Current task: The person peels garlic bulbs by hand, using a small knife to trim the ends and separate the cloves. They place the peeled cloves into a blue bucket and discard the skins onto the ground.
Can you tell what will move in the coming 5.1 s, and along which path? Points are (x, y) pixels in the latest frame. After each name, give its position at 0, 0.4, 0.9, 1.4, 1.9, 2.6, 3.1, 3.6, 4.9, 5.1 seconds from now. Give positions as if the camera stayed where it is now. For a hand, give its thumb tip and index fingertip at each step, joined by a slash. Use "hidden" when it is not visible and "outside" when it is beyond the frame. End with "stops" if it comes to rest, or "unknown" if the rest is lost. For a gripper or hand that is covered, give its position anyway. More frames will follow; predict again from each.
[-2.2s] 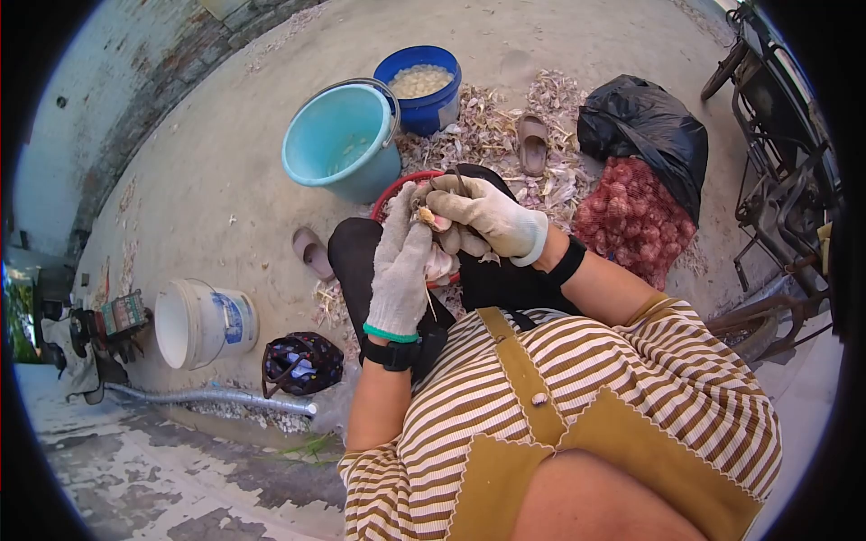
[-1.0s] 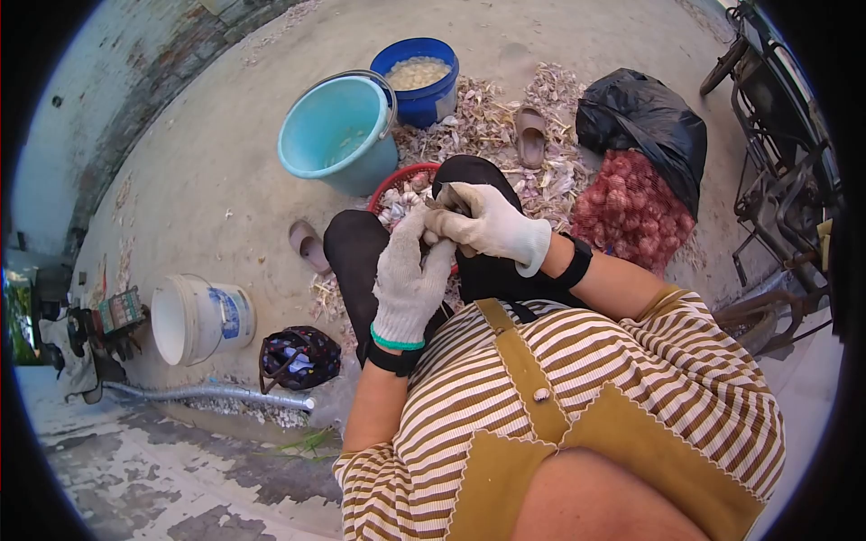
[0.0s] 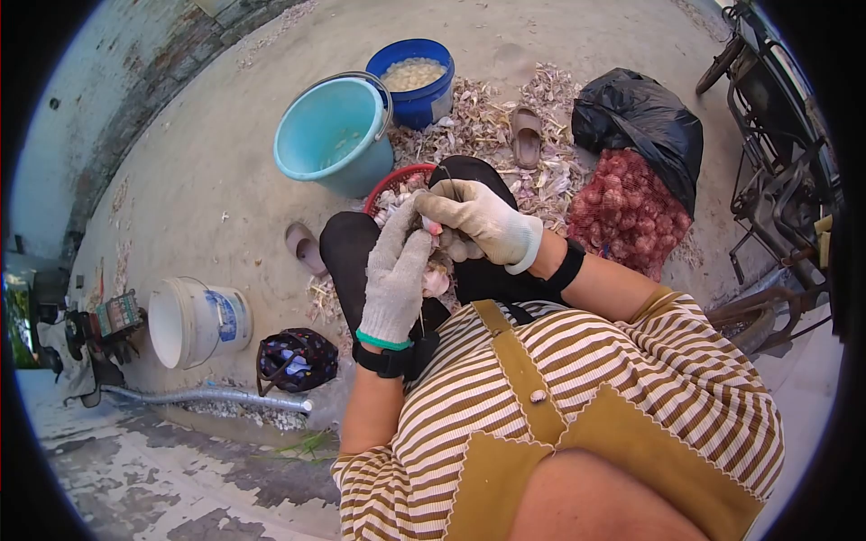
small knife: (449, 181) (451, 189) (431, 194) (435, 227) (444, 231) (448, 246) (449, 242) (451, 224) (439, 235) (433, 240)
garlic bulb with thin stem: (436, 279) hidden hidden hidden (407, 299) hidden hidden (422, 293) (417, 288) (423, 291)
pink garlic clove: (432, 225) (423, 230) (414, 230) (419, 228) (401, 247) hidden hidden (424, 248) (416, 240) (424, 242)
left hand: (427, 238)/(423, 201) (432, 242)/(409, 200) (421, 241)/(401, 204) (417, 237)/(411, 206) (403, 259)/(410, 227) (428, 265)/(433, 235) (432, 263)/(437, 234) (423, 258)/(419, 233) (394, 241)/(418, 226) (398, 231)/(422, 220)
right hand: (423, 198)/(427, 223) (417, 188)/(426, 203) (415, 210)/(414, 234) (441, 239)/(453, 234) (459, 230)/(461, 253) (460, 259)/(475, 243) (465, 253)/(478, 239) (462, 232)/(468, 224) (448, 241)/(452, 235) (441, 251)/(448, 244)

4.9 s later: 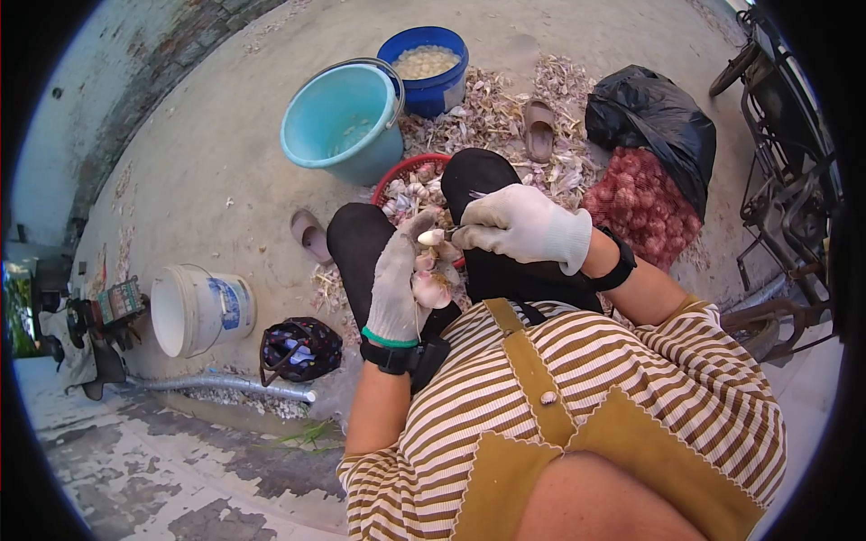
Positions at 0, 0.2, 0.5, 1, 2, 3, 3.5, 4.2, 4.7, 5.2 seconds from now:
small knife: (456, 233) (449, 237) (447, 242) (447, 231) (450, 173) (469, 177) (475, 215) (459, 222) (462, 242) (471, 229)
garlic bulb with thin stem: (432, 287) (438, 289) (436, 290) (437, 280) (383, 194) (428, 254) (432, 273) (438, 288) (443, 300) (425, 297)
plump garlic clove: hidden hidden hidden hidden (370, 170) (438, 207) (427, 218) (439, 231) (445, 246) (424, 248)
left hand: (410, 237)/(434, 222) (414, 227)/(438, 215) (423, 239)/(450, 233) (423, 230)/(445, 219) (344, 139)/(362, 130) (420, 198)/(417, 174) (427, 222)/(433, 203) (445, 237)/(437, 204) (433, 250)/(442, 216) (410, 242)/(427, 229)
right hand: (466, 239)/(469, 232) (458, 249)/(464, 241) (458, 258)/(457, 248) (460, 241)/(452, 236) (455, 185)/(450, 185) (449, 196)/(446, 201) (463, 237)/(473, 213) (467, 235)/(466, 224) (471, 257)/(474, 253) (482, 254)/(479, 225)

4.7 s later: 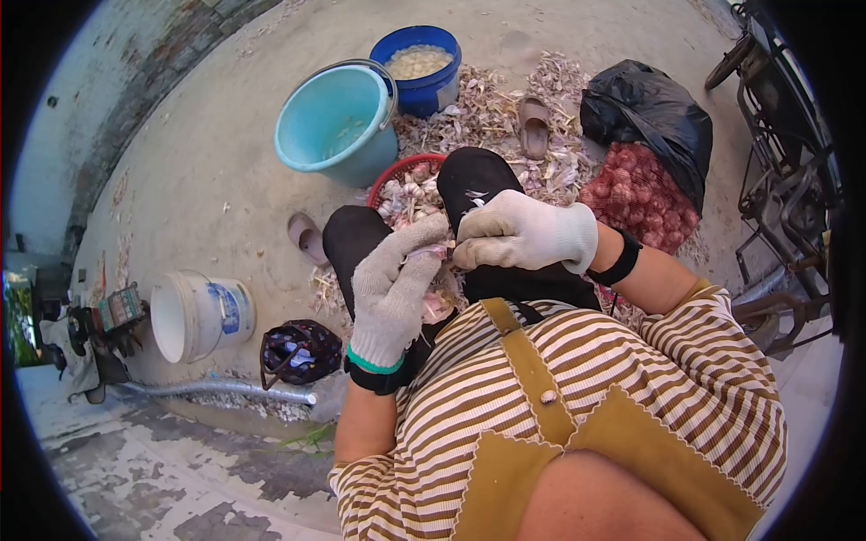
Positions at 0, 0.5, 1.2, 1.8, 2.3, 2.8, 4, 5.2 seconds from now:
garlic bulb with thin stem: (436, 304) (418, 301) (420, 330) (441, 313) (419, 307) hidden hidden (429, 312)
plump garlic clove: (436, 250) (415, 252) (439, 289) (437, 253) (409, 257) (428, 250) hidden (424, 262)
left hand: (425, 254)/(433, 220) (401, 246)/(418, 233) (416, 276)/(448, 270) (440, 268)/(437, 230) (388, 252)/(415, 232) (431, 261)/(421, 227) (440, 269)/(436, 232) (419, 266)/(414, 236)
right hand: (462, 260)/(466, 256) (474, 257)/(472, 227) (471, 291)/(465, 291) (459, 271)/(449, 262) (463, 264)/(458, 274) (458, 263)/(471, 245) (461, 265)/(478, 246) (447, 257)/(451, 253)

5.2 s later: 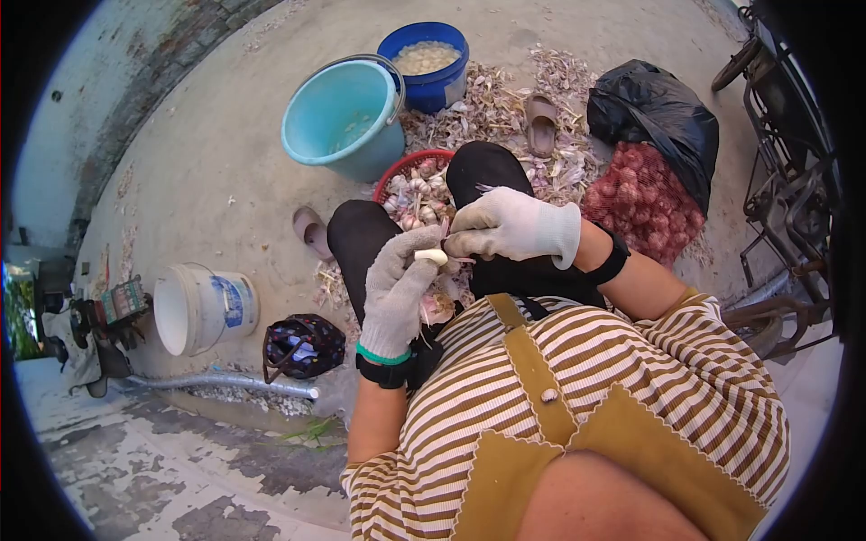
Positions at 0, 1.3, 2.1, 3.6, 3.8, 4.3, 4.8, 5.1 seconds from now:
small knife: hidden hidden (471, 159) (480, 210) (483, 216) (491, 207) (486, 202) (483, 199)
garlic bulb with thin stem: (436, 306) (367, 171) (452, 209) (460, 229) (459, 229) (457, 225) (462, 232) (455, 230)
left hand: (426, 259)/(422, 229) (320, 136)/(341, 130) (426, 204)/(425, 172) (442, 246)/(443, 213) (445, 243)/(447, 213) (440, 231)/(442, 210) (433, 234)/(440, 218) (423, 225)/(443, 210)
right hand: (455, 250)/(458, 247) (470, 198)/(468, 209) (446, 163)/(433, 189) (456, 252)/(449, 205) (458, 258)/(454, 210) (450, 241)/(450, 216) (456, 271)/(447, 227) (455, 218)/(449, 219)

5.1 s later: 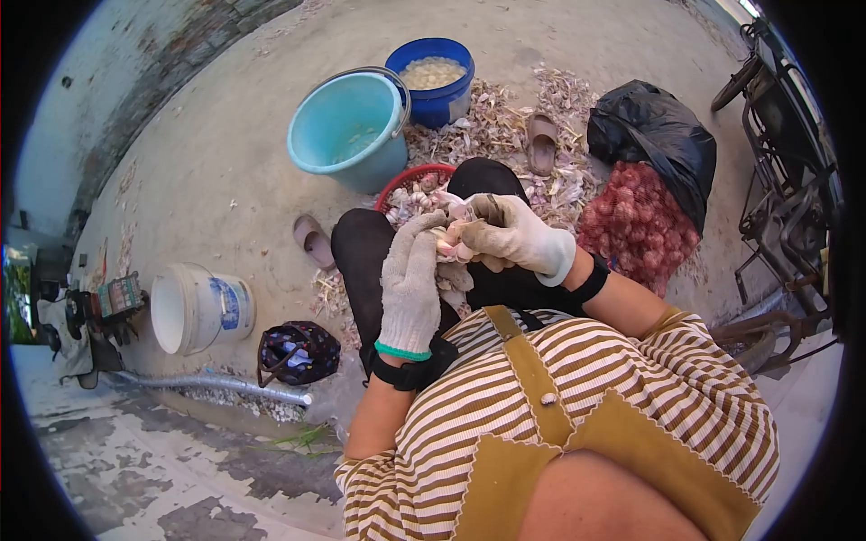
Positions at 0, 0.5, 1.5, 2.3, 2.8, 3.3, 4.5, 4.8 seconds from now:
garlic bulb with thin stem: (456, 241) (453, 241) (454, 244) (460, 229) (491, 192) (511, 185) (460, 305) (460, 305)
small garlic clove: hidden hidden hidden (438, 242) (397, 252) (327, 146) (419, 223) (434, 214)
left hand: (426, 235)/(445, 221) (426, 234)/(442, 220) (428, 237)/(441, 227) (436, 246)/(442, 225) (378, 221)/(402, 211) (312, 129)/(318, 128) (412, 218)/(407, 192) (424, 212)/(404, 184)
right hand: (457, 229)/(451, 230) (452, 238)/(447, 227) (448, 232)/(449, 239) (460, 205)/(454, 226) (504, 162)/(482, 195) (525, 153)/(501, 182) (467, 271)/(473, 263) (440, 217)/(447, 225)

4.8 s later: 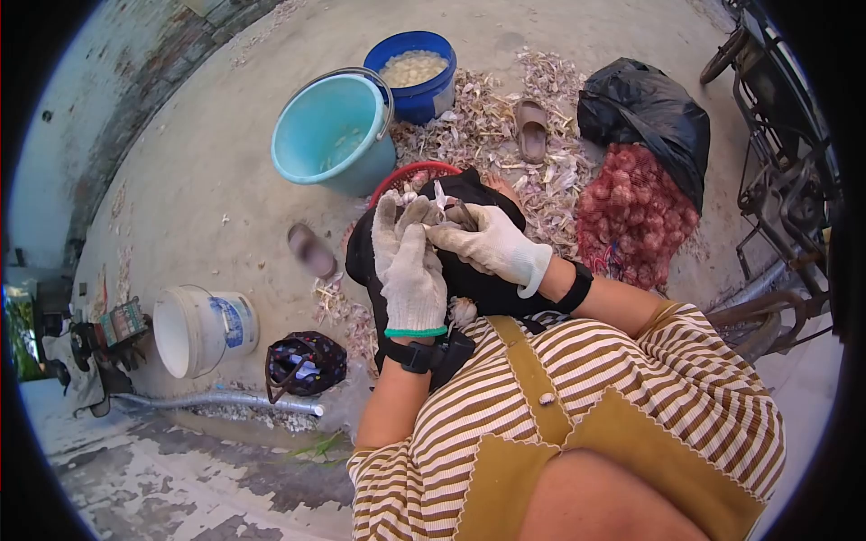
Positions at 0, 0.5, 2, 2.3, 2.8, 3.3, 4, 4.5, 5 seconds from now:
small knife: (464, 214) (460, 212) hidden hidden hidden hidden hidden (481, 226) (486, 231)
garlic bulb with thin stem: (461, 311) (461, 311) (461, 311) (461, 311) (461, 311) (461, 311) (444, 281) (448, 254) (456, 257)
small garlic clove: (426, 227) hidden (433, 259) (386, 236) hidden hidden hidden hidden hidden
left hand: (415, 227)/(392, 197) (430, 242)/(435, 225) (425, 254)/(436, 237) (365, 226)/(387, 218) (394, 215)/(388, 210) (439, 317)/(434, 318) (449, 284)/(443, 267) (431, 258)/(445, 259) (428, 256)/(446, 262)
right hand: (433, 231)/(441, 236) (437, 232)/(447, 242) (450, 268)/(445, 266) (472, 199)/(468, 230) (497, 197)/(492, 224) (498, 211)/(494, 228) (502, 214)/(496, 235) (445, 251)/(438, 244) (450, 243)/(442, 253)

